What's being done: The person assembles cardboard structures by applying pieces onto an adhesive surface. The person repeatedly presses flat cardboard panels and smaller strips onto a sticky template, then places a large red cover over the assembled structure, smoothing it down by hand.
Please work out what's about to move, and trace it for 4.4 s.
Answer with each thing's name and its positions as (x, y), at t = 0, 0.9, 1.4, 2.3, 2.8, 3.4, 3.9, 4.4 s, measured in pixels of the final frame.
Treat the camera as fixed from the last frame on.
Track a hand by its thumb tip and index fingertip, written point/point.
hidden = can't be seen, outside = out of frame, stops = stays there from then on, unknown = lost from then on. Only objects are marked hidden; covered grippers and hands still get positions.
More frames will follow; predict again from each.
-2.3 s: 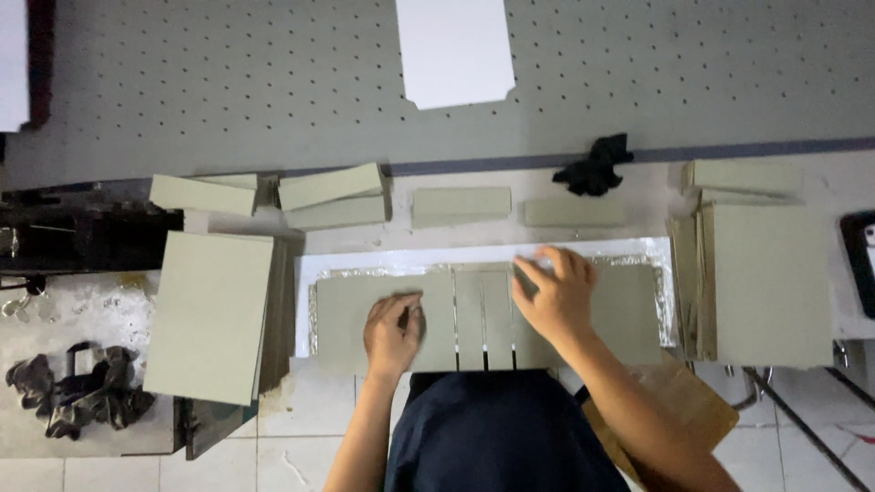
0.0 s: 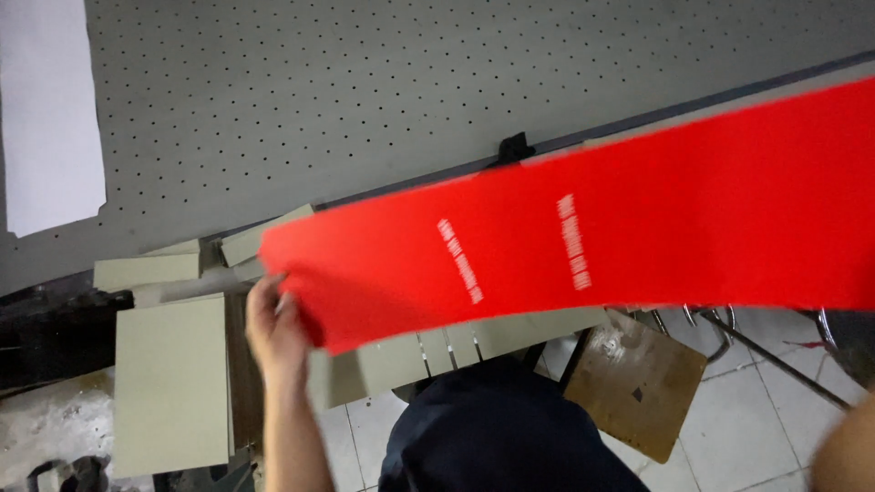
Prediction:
red cover sheet with white back: (526, 250) (443, 341) (443, 341) (450, 339) (456, 336) (457, 337) (457, 336) (449, 333)
left hand: (291, 296)/(285, 277) (273, 399)/(277, 352) (271, 402)/(280, 357) (293, 370)/(291, 361) (290, 402)/(299, 353) (293, 398)/(302, 352) (292, 400)/(302, 352) (301, 378)/(296, 348)

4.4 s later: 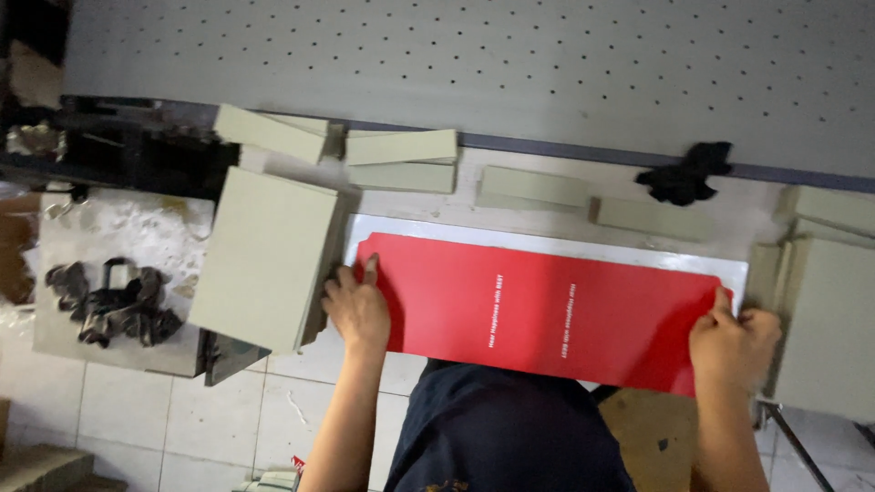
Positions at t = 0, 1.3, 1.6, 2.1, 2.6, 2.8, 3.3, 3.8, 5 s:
red cover sheet with white back: (535, 314) (545, 310) (539, 301) (542, 297) (535, 304) (540, 303) (534, 303) (535, 305) (527, 314)
left hand: (367, 289)/(372, 258) (442, 248)/(397, 208) (536, 267)/(540, 232) (553, 297)/(559, 261) (413, 285)/(386, 257) (509, 284)/(496, 241) (550, 309)/(542, 260) (448, 307)/(423, 269) (415, 267)/(387, 230)
right hand: (713, 309)/(723, 307) (699, 291)/(752, 281) (537, 266)/(571, 224) (526, 335)/(562, 284) (651, 326)/(702, 308) (572, 282)/(600, 251) (519, 345)/(554, 297) (627, 336)/(685, 313) (663, 305)/(710, 279)

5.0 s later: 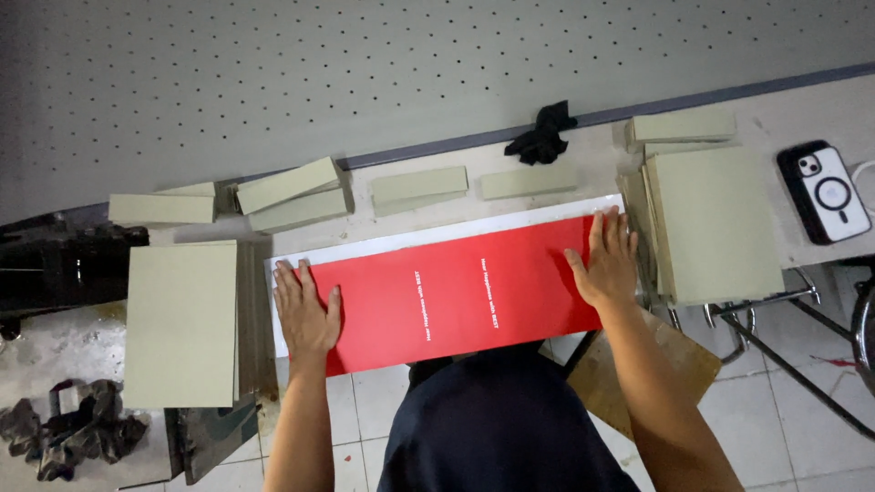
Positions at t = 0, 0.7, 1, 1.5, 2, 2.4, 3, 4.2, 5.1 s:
red cover sheet with white back: (455, 297) (457, 296) (456, 301) (452, 279) (429, 51) (697, 13) stops
large grey cardboard panel: hidden hidden hidden hidden (323, 83) (394, 42) stops
large grey cardboard panel: hidden hidden hidden hidden (547, 35) outside stops
narrow grey cardboard strip: hidden hidden hidden hidden (419, 70) (467, 17) stops
narrow grey cardboard strip: hidden hidden hidden hidden (456, 60) (492, 7) stops
large grey cardboard panel: (180, 325) (180, 325) (180, 325) (180, 325) (185, 331) (189, 336) (158, 316) (368, 322) (368, 318)
large grey cardboard panel: (716, 224) (716, 224) (716, 224) (716, 224) (716, 233) (716, 242) (732, 215) (558, 296) (556, 284)
left hand: (337, 287)/(302, 261) (352, 365)/(361, 340) (344, 363)/(344, 362) (296, 334)/(291, 322) (240, 58)/outside (250, 313)/(176, 297) (159, 347)/(157, 313) (379, 354)/(400, 337) (385, 292)/(380, 273)
right hand: (566, 247)/(599, 212) (576, 327)/(566, 310) (590, 322)/(578, 319) (615, 262)/(617, 256) outside (652, 228)/(700, 199) (707, 244)/(728, 210) (554, 335)/(536, 333) (540, 287)/(525, 263)

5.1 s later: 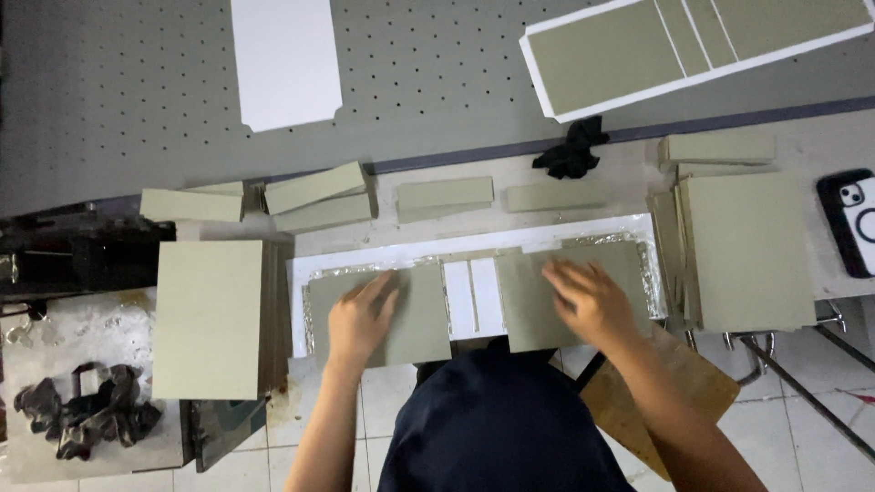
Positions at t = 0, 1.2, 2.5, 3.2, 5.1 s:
red cover sheet with white back: (286, 60) (286, 60) (286, 60) (286, 60) (541, 233)
large grey cardboard panel: (573, 295) (551, 277) stops
narrow grey cardboard strip: (444, 193) (459, 302) (457, 295) (449, 312) (448, 312)
narrow grey cardboard strip: (555, 195) (493, 304) (486, 293) (476, 311) (476, 311)
left hand: (397, 292)/(393, 273) (457, 317)/(453, 292) (479, 343)/(460, 279) (445, 308)/(444, 282) (295, 240)/(293, 233)
right hand: (555, 296)/(541, 271) (489, 302)/(496, 299) (479, 294)/(477, 265) (474, 160)/(472, 143) outside

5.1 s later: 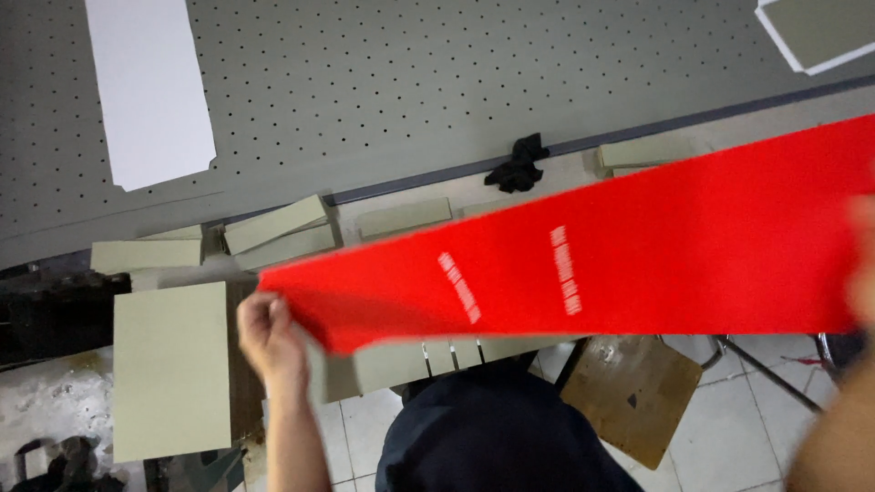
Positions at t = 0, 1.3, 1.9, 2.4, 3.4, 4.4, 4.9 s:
red cover sheet with white back: (520, 276) (460, 350) (453, 346) (438, 348) (440, 340) (457, 335) (450, 330)
left hand: (277, 305)/(275, 299) (273, 377)/(286, 347) (284, 372)/(285, 342) (278, 372)/(286, 346) (290, 348)/(283, 343) (366, 327)/(311, 305) (439, 312)/(432, 276)
right hand: (867, 229)/(854, 207) (600, 298)/(593, 272) (601, 288)/(595, 275) (603, 293)/(596, 272) (586, 271)/(611, 284) (560, 280)/(591, 248) (435, 310)/(445, 262)

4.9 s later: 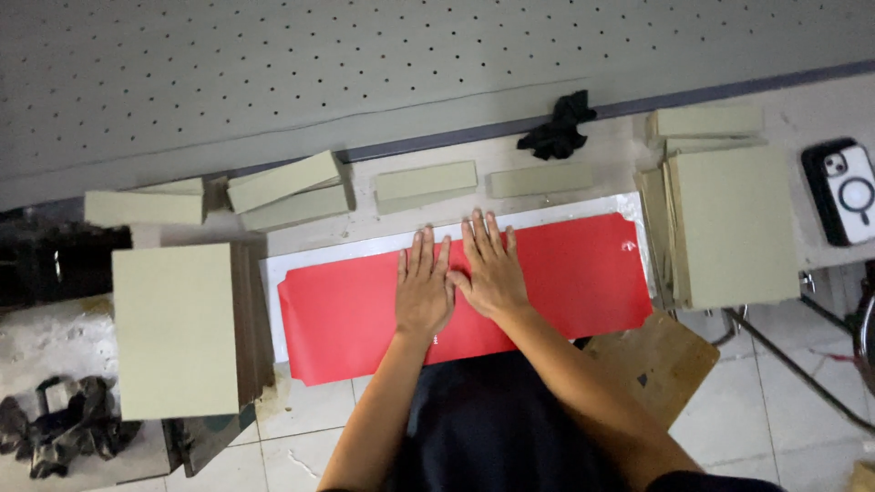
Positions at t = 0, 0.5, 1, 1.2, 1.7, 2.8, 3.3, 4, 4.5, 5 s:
red cover sheet with white back: (465, 298) (465, 299) (467, 306) (467, 305) (464, 306) (462, 311) (461, 312) (442, 33) outside outside
large grey cardboard panel: hidden hidden hidden hidden hidden hidden hidden (316, 69) (395, 20) (395, 20)
large grey cardboard panel: hidden hidden hidden hidden hidden hidden hidden (578, 0) outside outside
narrow grey cardboard strip: hidden hidden hidden hidden hidden hidden hidden (422, 44) (482, 3) (482, 3)
narrow grey cardboard strip: hidden hidden hidden hidden hidden hidden hidden (460, 32) outside outside
large grey cardboard panel: (175, 331) (175, 331) (175, 331) (175, 331) (175, 331) (175, 331) (175, 331) (177, 337) (178, 342) (144, 348)
large grey cardboard panel: (737, 225) (737, 225) (737, 225) (737, 225) (737, 225) (737, 225) (737, 225) (729, 239) (723, 248) (732, 240)
left hand: (452, 276)/(447, 237) (465, 322)/(460, 287) (445, 297)/(426, 260) (460, 285)/(447, 246) (453, 339)/(448, 299) (371, 385)/(348, 337) (310, 387)/(305, 373) (202, 35)/outside (249, 347)/(177, 334) (146, 386)/(153, 353)
right hand: (447, 274)/(463, 223) (507, 316)/(524, 269) (495, 298)/(492, 279) (455, 291)/(473, 241) (503, 337)/(521, 284) (570, 361)/(581, 311) (634, 317)/(633, 318) outside (649, 245)/(699, 219) (689, 260)/(707, 223)

